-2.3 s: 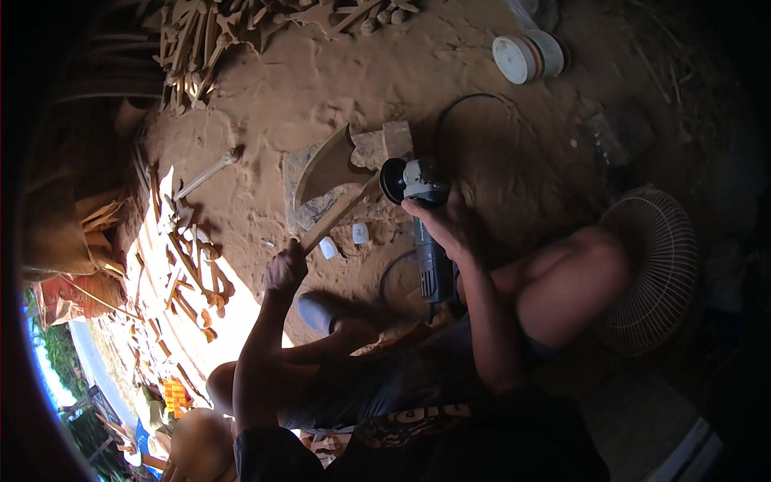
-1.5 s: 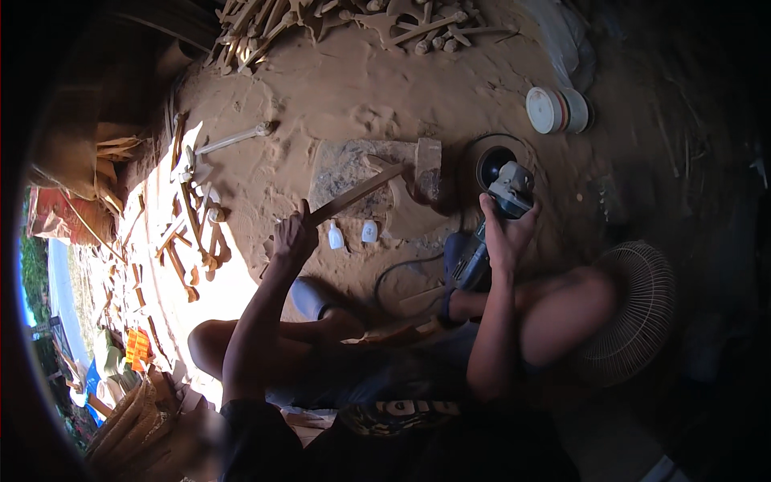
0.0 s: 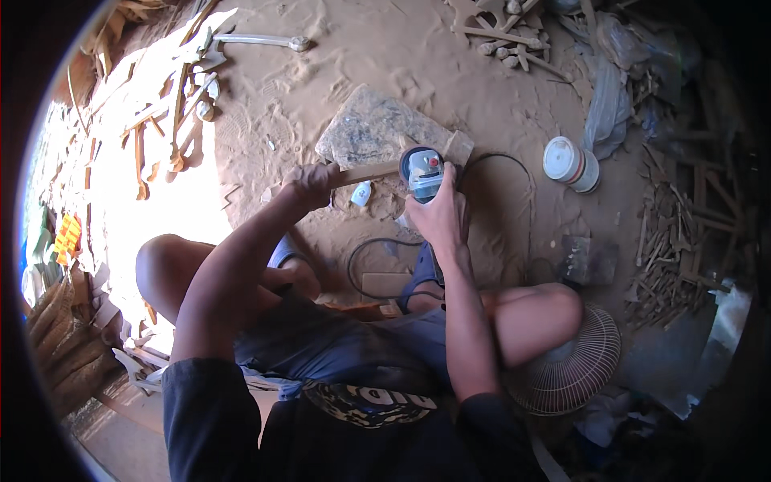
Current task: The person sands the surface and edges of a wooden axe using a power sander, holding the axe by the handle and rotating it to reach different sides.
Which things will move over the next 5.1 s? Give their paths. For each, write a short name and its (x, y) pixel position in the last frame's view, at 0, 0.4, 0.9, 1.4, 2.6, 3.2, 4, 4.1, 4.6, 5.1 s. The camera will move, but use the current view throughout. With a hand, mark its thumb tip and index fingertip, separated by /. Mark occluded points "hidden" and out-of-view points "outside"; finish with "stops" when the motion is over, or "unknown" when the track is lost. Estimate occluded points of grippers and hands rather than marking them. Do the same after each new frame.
angle grinder sander: (428, 193) (438, 188) (461, 184) (480, 184) (439, 196) (420, 194) (434, 191) (436, 190) (454, 198) (459, 186)
wooden axe with broad blade: (371, 171) (377, 170) (388, 168) (386, 131) (386, 134) (400, 140) (361, 145) (358, 146) (378, 140) (376, 140)
left hand: (327, 181)/(335, 172) (325, 180)/(331, 174) (327, 179)/(334, 171) (329, 156)/(334, 154) (322, 152)/(320, 149) (315, 160)/(314, 156) (310, 158)/(305, 159) stops
right hand: (414, 196)/(451, 166) (424, 187)/(461, 160) (447, 179)/(482, 161) (460, 187)/(503, 153) (413, 201)/(463, 166) (396, 206)/(440, 164) (413, 204)/(458, 171) (416, 202)/(460, 170) (430, 211)/(477, 183) (442, 198)/(491, 174)

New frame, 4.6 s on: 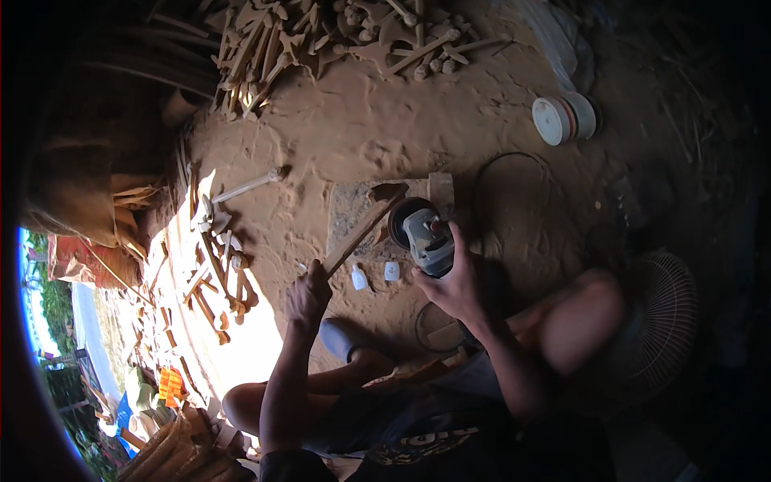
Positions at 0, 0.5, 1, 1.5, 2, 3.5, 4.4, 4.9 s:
angle grinder sander: (432, 251) (432, 237) (432, 235) (442, 220) (450, 243) (474, 244) (451, 281) (436, 302)
wooden axe with broad blade: (364, 229) (362, 230) (361, 231) (366, 229) (363, 231) (299, 241) (314, 259) (275, 252)
left hand: (320, 273)/(317, 275) (320, 274)/(317, 276) (320, 275)/(317, 277) (321, 275)/(318, 277) (316, 274)/(313, 276) (316, 243)/(315, 248) (333, 268)/(324, 268) (313, 256)/(315, 251)
right hand: (417, 274)/(448, 223) (422, 256)/(456, 207) (419, 252)/(453, 203) (426, 234)/(465, 190) (432, 227)/(454, 201) (458, 237)/(487, 196) (427, 287)/(457, 223) (416, 321)/(422, 263)

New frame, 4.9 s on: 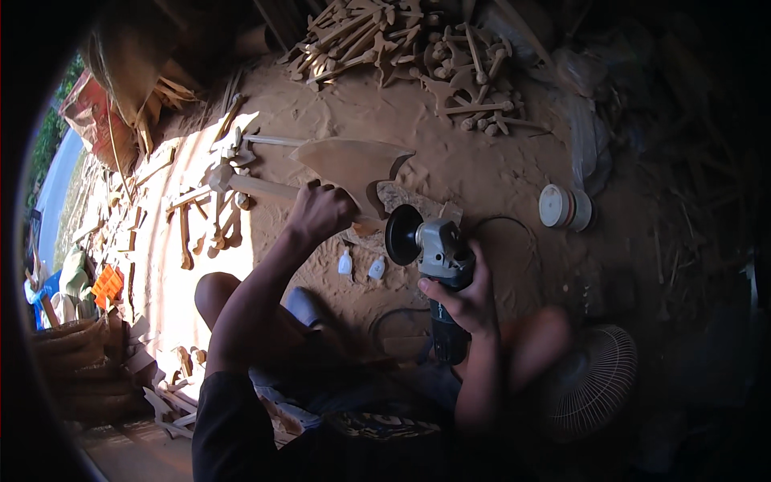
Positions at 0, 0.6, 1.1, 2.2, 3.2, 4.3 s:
angle grinder sander: (446, 275) (517, 271) (547, 270) (551, 269) (547, 262) (547, 246)
wooden axe with broad blade: (316, 193) (272, 173) (275, 161) (251, 128) (150, 173) (180, 414)
left hand: (345, 212)/(348, 209) (316, 156)/(303, 161) (352, 169)/(349, 147) (284, 112)/(350, 117) (319, 100)/(322, 107) (229, 304)/(230, 305)
right hand: (426, 283)/(445, 244) (518, 256)/(513, 246) (591, 242)/(565, 236) (591, 239)/(565, 232) (589, 229)/(561, 228) (582, 212)/(558, 214)

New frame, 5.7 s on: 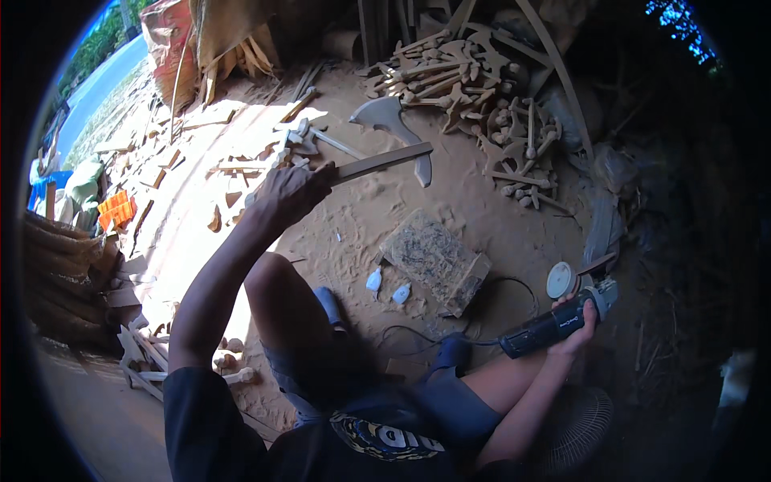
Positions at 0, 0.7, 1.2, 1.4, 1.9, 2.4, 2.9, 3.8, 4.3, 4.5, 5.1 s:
angle grinder sander: (558, 323) (475, 319) (448, 324) (447, 324) (459, 314) (468, 308) (482, 313) (451, 300) (450, 302) (454, 304) (445, 305)
wooden axe with narrower blade: (367, 164) (400, 301) (380, 298) (376, 297) (384, 295) (387, 293) (395, 299) (394, 266) stops
left hand: (325, 190)/(322, 173) (371, 297)/(382, 286) (373, 291)/(384, 284) (369, 293)/(381, 283) (370, 290)/(384, 282) (369, 288)/(384, 280) (378, 296)/(381, 290) (381, 269)/(384, 263) (379, 274)/(383, 268) (376, 271)/(378, 268) (375, 271)/(372, 269)
right hand: (591, 302)/(578, 293) (461, 323)/(494, 308) (438, 334)/(467, 313) (439, 334)/(467, 314) (451, 325)/(479, 308) (456, 316)/(488, 302) (470, 317)/(501, 308) (442, 309)/(472, 289) (439, 313)/(470, 295) (441, 312)/(472, 297) (433, 312)/(457, 296)

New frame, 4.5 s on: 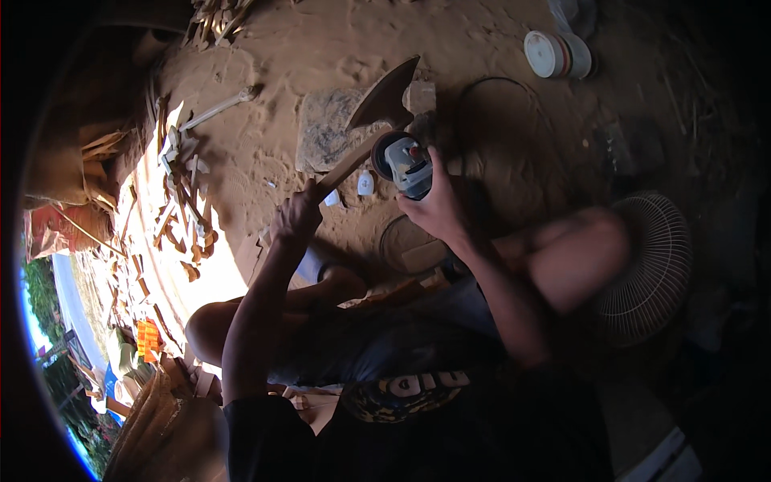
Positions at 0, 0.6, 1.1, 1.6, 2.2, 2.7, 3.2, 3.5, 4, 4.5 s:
angle grinder sander: (412, 174) (397, 186) (411, 178) (429, 175) (427, 172) (433, 156) (434, 154) (440, 144) (452, 171) (445, 173)
right hand: (403, 195)/(430, 149) (385, 209)/(408, 163) (399, 199)/(423, 156) (412, 194)/(440, 151) (412, 191)/(442, 148) (425, 175)/(461, 135) (424, 173)/(460, 135) (428, 159)/(463, 126) (433, 146)/(458, 125) (423, 150)/(448, 129)

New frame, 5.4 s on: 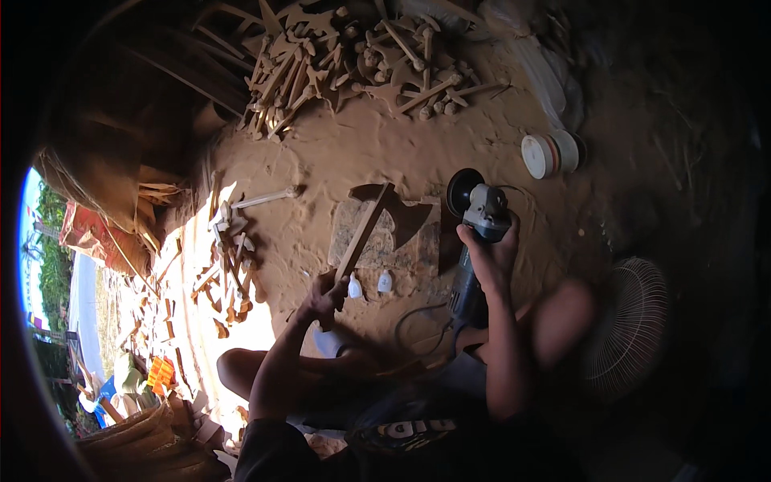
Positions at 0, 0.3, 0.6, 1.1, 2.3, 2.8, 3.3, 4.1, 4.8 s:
angle grinder sander: (479, 239) (467, 239) (425, 264) (389, 282) (412, 249) (418, 239) (428, 231) (368, 258) (378, 259)
wooden axe with narrower blade: (365, 231) (388, 261) (388, 268) (372, 285) (379, 272) (384, 269) (382, 262) (340, 241) (345, 239)
left hand: (347, 274)/(345, 285) (365, 300)/(364, 305) (375, 310)/(364, 313) (357, 312)/(357, 316) (350, 312)/(358, 310) (351, 313)/(358, 312) (355, 308)/(354, 308) (318, 271)/(319, 265) (317, 276)/(316, 269)
right hand: (462, 226)/(495, 207) (445, 248)/(478, 220) (418, 281)/(439, 240) (390, 298)/(394, 258) (409, 264)/(421, 227) (413, 253)/(429, 217) (419, 244)/(441, 209) (364, 274)/(376, 229) (370, 276)/(386, 233)

